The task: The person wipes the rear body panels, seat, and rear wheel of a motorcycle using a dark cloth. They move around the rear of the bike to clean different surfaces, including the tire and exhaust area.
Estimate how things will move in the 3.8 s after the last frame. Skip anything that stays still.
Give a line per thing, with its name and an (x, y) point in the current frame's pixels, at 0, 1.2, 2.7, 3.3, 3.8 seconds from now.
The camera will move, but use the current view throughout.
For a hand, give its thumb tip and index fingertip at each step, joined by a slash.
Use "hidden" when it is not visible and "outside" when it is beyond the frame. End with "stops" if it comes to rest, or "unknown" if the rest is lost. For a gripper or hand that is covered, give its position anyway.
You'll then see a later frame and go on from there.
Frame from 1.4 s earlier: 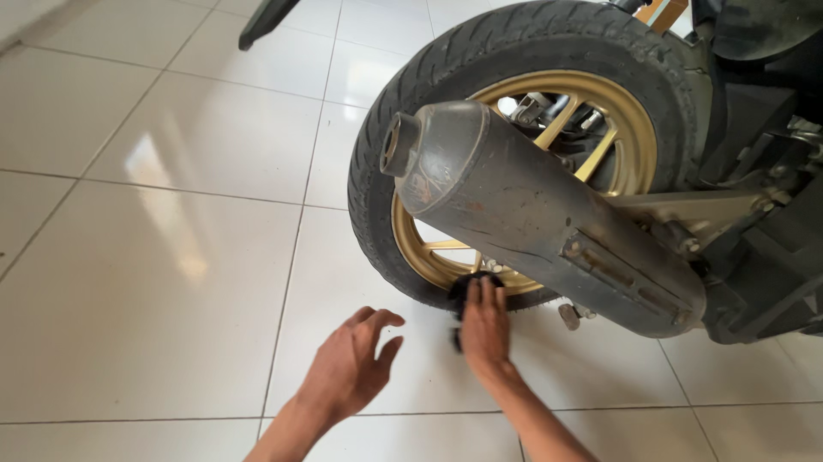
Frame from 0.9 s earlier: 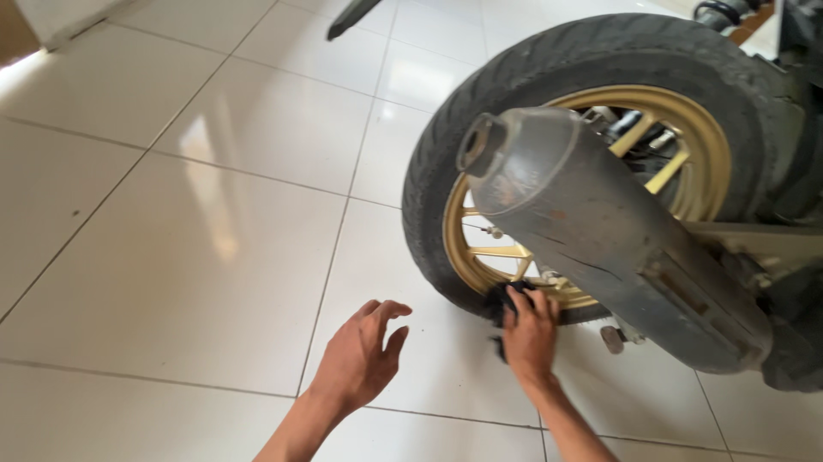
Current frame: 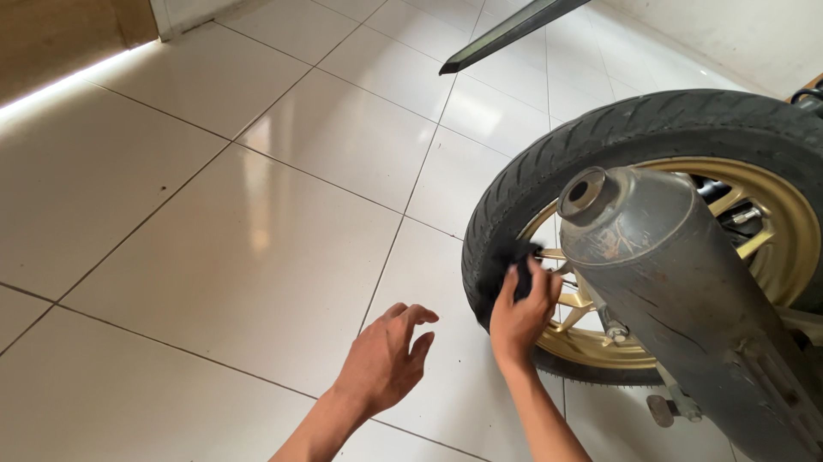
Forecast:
black wiping cloth: (513, 272) (499, 300) (499, 308) (657, 338) (746, 160)
left hand: (425, 335)/(430, 318) (445, 378)/(452, 329) (454, 364)/(450, 314) (618, 201)/(634, 144) outside/(789, 79)
right hand: (512, 270)/(525, 260) (507, 298)/(518, 281) (500, 313)/(517, 291) (672, 386)/(678, 345) (774, 189)/(762, 151)

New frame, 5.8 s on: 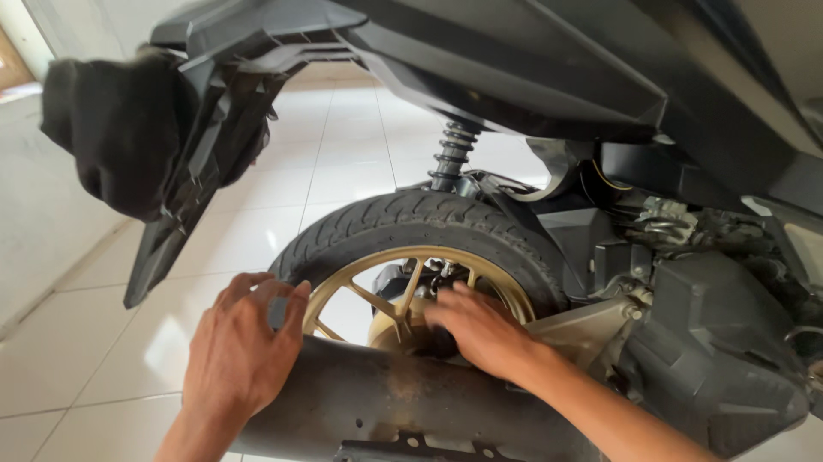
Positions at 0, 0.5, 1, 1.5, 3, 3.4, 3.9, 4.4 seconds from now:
black wiping cloth: (444, 332) (457, 276) (471, 317) (573, 338) (663, 353) (637, 226) (664, 228) hidden
left hand: (300, 289)/(288, 299) (306, 290)/(295, 301) (311, 291)/(295, 299) (310, 295)/(294, 307) (629, 355)/(620, 310) (625, 242)/(604, 216) (662, 236)/(656, 227) (724, 246)/(714, 246)
right hand: (464, 328)/(430, 318) (486, 292)/(456, 276) (499, 321)/(453, 308) (605, 350)/(569, 324) (681, 402)/(697, 340) (635, 381)/(650, 323) (633, 380)/(630, 366) (642, 382)/(641, 374)

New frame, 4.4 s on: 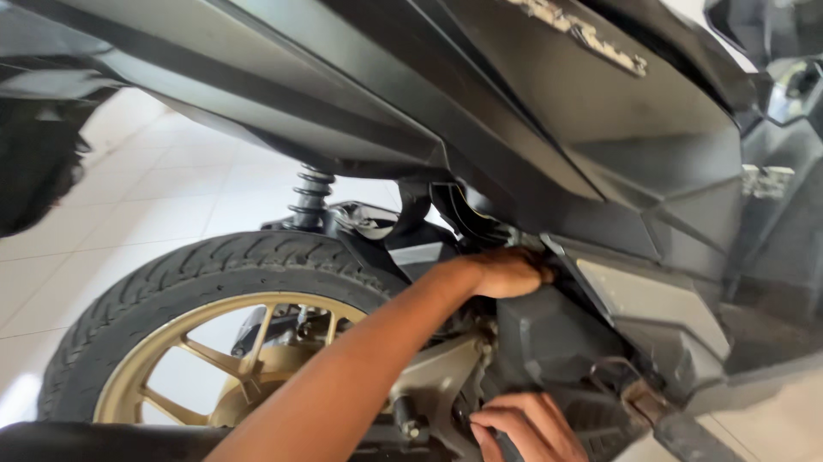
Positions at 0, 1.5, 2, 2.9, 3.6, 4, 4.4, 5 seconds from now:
black wiping cloth: hidden (487, 264) (460, 280) (470, 237) (485, 244) (479, 240) (497, 234) (499, 233)
left hand: (549, 277)/(549, 275) (487, 316)/(477, 256) (398, 317)/(387, 247) (410, 310)/(391, 241) stops
right hand: (480, 428)/(480, 419) (492, 281)/(485, 261) (444, 283)/(471, 257) (491, 225)/(502, 207) (495, 267)/(536, 219) (497, 247)/(531, 209) (460, 232)/(462, 210) (462, 257)/(465, 239)

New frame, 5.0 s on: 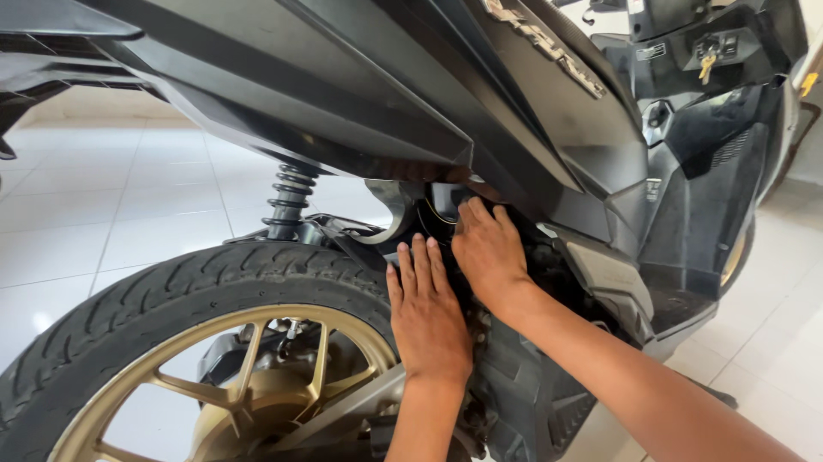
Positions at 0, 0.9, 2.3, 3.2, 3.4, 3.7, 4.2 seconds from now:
black wiping cloth: (504, 225) (476, 232) (505, 332) (490, 314) (487, 302) (541, 364) (553, 308)
left hand: (446, 304)/(426, 235) (478, 316)/(429, 231) (446, 396)/(452, 315) (466, 358)/(466, 306) (469, 352)/(463, 305) (525, 354)/(516, 307) (535, 327)/(541, 286)
right hand: (473, 249)/(472, 232) (483, 239)/(483, 237) (535, 371)/(521, 310) (507, 319)/(507, 280) (478, 329)/(481, 298) (546, 397)/(547, 341) (504, 340)/(542, 287)

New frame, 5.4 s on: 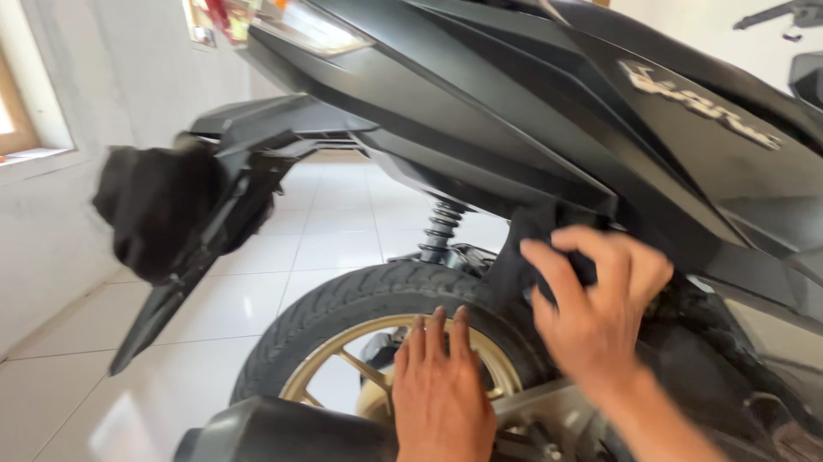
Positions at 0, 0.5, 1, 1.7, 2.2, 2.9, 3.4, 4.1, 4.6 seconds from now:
black wiping cloth: (540, 257) (376, 189) (503, 219) (619, 317) (627, 333) outside outside outside outside
left hand: (468, 360)/(454, 307) (416, 313)/(395, 260) (492, 294)/(465, 247) (579, 342)/(551, 298) (485, 283)/(501, 295) outside outside outside outside
right hand: (544, 282)/(530, 255) (390, 186)/(362, 177) (516, 246)/(485, 231) (658, 245)/(652, 269) (687, 274)/(718, 315) outside outside outside outside

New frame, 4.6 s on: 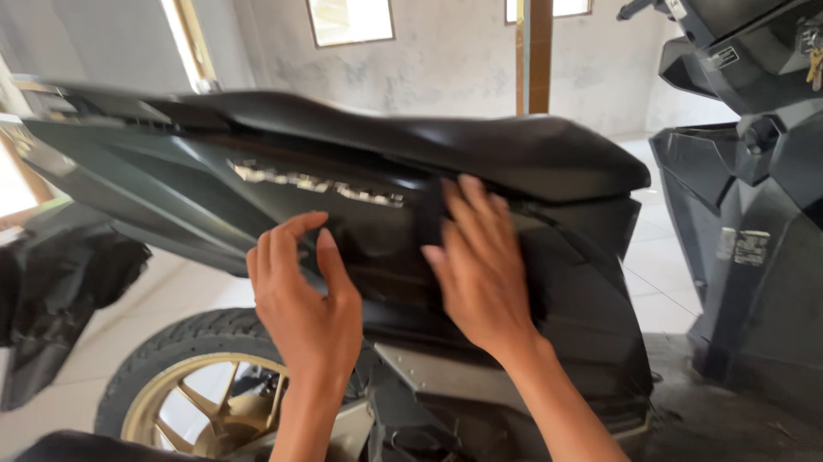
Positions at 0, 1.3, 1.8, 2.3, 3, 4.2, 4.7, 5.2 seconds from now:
black wiping cloth: (453, 246) (447, 365) (617, 412) (486, 367) (451, 250) (579, 224) (615, 226) (657, 218)
left hand: (324, 236)/(319, 222) (367, 310)/(371, 297) (419, 308)/(379, 261) (410, 304)/(399, 259) (392, 293)/(376, 249) (473, 247)/(450, 195) (508, 210)/(481, 160) (510, 211)/(483, 160)
right hand: (431, 248)/(448, 233) (447, 405)/(454, 376) (608, 431)/(628, 392) (445, 404)/(459, 368) (432, 272)/(461, 228) (557, 235)/(581, 227) (595, 234)/(621, 206) (635, 211)/(655, 203)

